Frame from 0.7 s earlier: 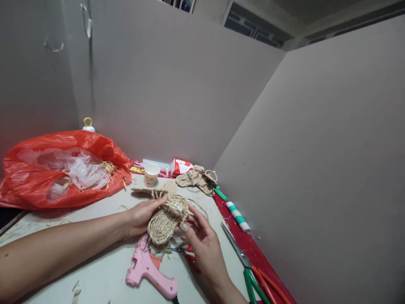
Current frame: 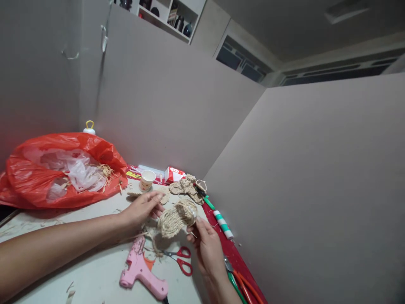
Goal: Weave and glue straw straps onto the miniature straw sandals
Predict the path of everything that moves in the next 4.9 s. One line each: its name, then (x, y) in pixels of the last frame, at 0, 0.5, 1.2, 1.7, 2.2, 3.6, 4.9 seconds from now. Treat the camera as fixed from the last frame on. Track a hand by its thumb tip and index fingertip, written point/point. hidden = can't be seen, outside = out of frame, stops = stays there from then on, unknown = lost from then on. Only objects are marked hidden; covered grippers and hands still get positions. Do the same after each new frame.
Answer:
miniature straw sandal with pale beads: (177, 218) (202, 190) (198, 182) stops
left hand: (164, 197)/(167, 198) (155, 205)/(161, 200) (158, 212)/(165, 209) (155, 213)/(164, 208) (158, 204)/(161, 200) (156, 192)/(162, 198) (158, 200)/(154, 208)
right hand: (195, 216)/(191, 221) (213, 188)/(212, 188) (204, 174)/(206, 173) (210, 179)/(211, 177) (156, 212)/(155, 212) (170, 216)/(169, 221) (178, 215)/(159, 206)

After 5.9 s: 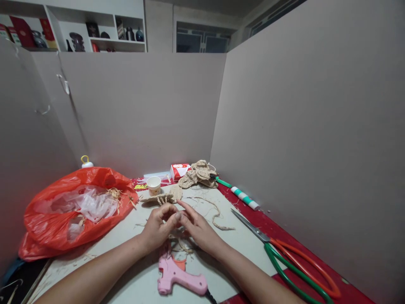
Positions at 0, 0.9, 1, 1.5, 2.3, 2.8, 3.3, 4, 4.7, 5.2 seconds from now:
miniature straw sandal with red beads: (157, 199) (161, 198) (161, 198) (164, 196) (179, 204) (178, 204) (181, 205) (183, 202) (185, 200) (186, 199)
left hand: (179, 214)/(179, 219) (155, 197)/(157, 193) (156, 198)/(158, 195) (159, 200)/(162, 198) (171, 201)/(175, 207) (174, 201)/(178, 206) (177, 207)/(182, 205) (171, 200)/(179, 204) (180, 210)/(181, 216) (181, 211)/(178, 220)
right hand: (178, 213)/(175, 199) (182, 210)/(179, 198) (182, 209)/(180, 198) (185, 205)/(182, 197) (192, 198)/(188, 206) (189, 203)/(182, 203) (183, 206)/(183, 210) (184, 205)/(184, 208) (186, 204)/(184, 203) (187, 203)/(187, 207)

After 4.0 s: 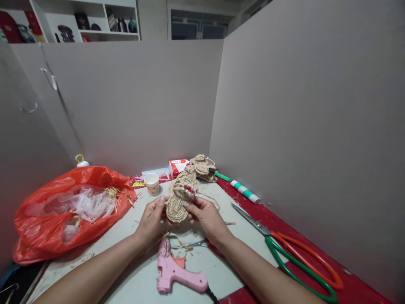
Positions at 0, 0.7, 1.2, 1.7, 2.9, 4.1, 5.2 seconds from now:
miniature straw sandal with red beads: (181, 198) (183, 197) (184, 196) (181, 194) (191, 187) (214, 166) hidden
left hand: (168, 198)/(177, 202) (177, 208)/(179, 214) (178, 209)/(176, 218) (177, 206)/(177, 213) (165, 198)/(165, 204) (162, 206)/(163, 208) (166, 205)/(166, 197)
right hand: (182, 203)/(182, 205) (183, 201)/(182, 200) (184, 200)/(185, 204) (182, 203)/(180, 199) (188, 197)/(193, 202) (218, 167)/(220, 166) outside/(186, 293)

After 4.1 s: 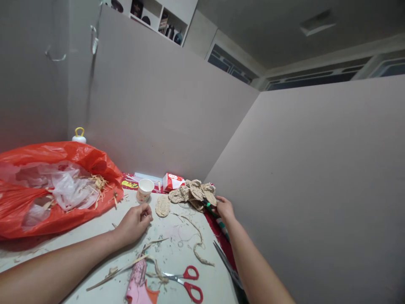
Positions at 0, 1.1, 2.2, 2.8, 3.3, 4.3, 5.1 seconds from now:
pink hot glue gun: (138, 287) (140, 300) (204, 297) (236, 296) outside outside (247, 294)
bunch of loose straw scraps: (138, 260) (138, 260) (169, 265) (198, 261) (150, 224) (200, 286) (170, 267)
left hand: (150, 217)/(150, 219) (155, 218)/(156, 208) (189, 275)/(174, 258) (214, 273)/(197, 262) (158, 231)/(152, 222) outside/(219, 278) (198, 280)/(195, 286)
right hand: (211, 197)/(213, 196) outside outside outside outside outside outside

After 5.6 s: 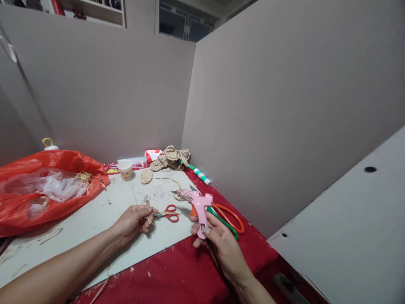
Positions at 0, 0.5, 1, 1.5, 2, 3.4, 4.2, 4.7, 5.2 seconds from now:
pink hot glue gun: (201, 207) (205, 206) (214, 199) (213, 199) (217, 205) stops
long twisted straw strand: (176, 182) (176, 182) (176, 182) (176, 182) (171, 184) (181, 161) (157, 184) (187, 150) (192, 170)
bunch of loose straw scraps: (150, 213) (150, 213) (150, 213) (132, 196) (129, 195) (133, 194) (136, 199) stops
left hand: (154, 208)/(157, 214) (154, 209)/(158, 214) (154, 209)/(157, 213) (138, 193)/(138, 192) (136, 193)/(135, 192) (136, 192)/(138, 189) (139, 195)/(142, 193) (141, 194)/(142, 201) (140, 197)/(142, 201)
right hand: (200, 223)/(194, 214) (203, 226)/(197, 216) (214, 218)/(209, 210) (222, 205)/(216, 198) (173, 199)/(173, 191) (193, 175)/(191, 176) (177, 199)/(168, 198) (202, 158)/(200, 158) (200, 170)/(202, 168)

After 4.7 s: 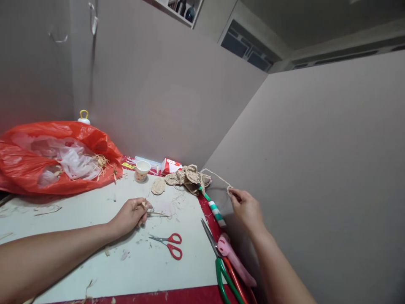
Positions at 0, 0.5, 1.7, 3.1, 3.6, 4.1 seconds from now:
long twisted straw strand: (215, 175) (211, 198) (214, 222) stops
bunch of loose straw scraps: (149, 210) (147, 209) (133, 190) stops
left hand: (153, 204)/(150, 212) (151, 207)/(150, 212) (136, 183)/(140, 185) (140, 189)/(139, 195) stops
right hand: (231, 193)/(227, 191) (222, 204)/(224, 203) (171, 214)/(179, 206) (216, 178)/(218, 178) (258, 166)/(256, 167) unknown

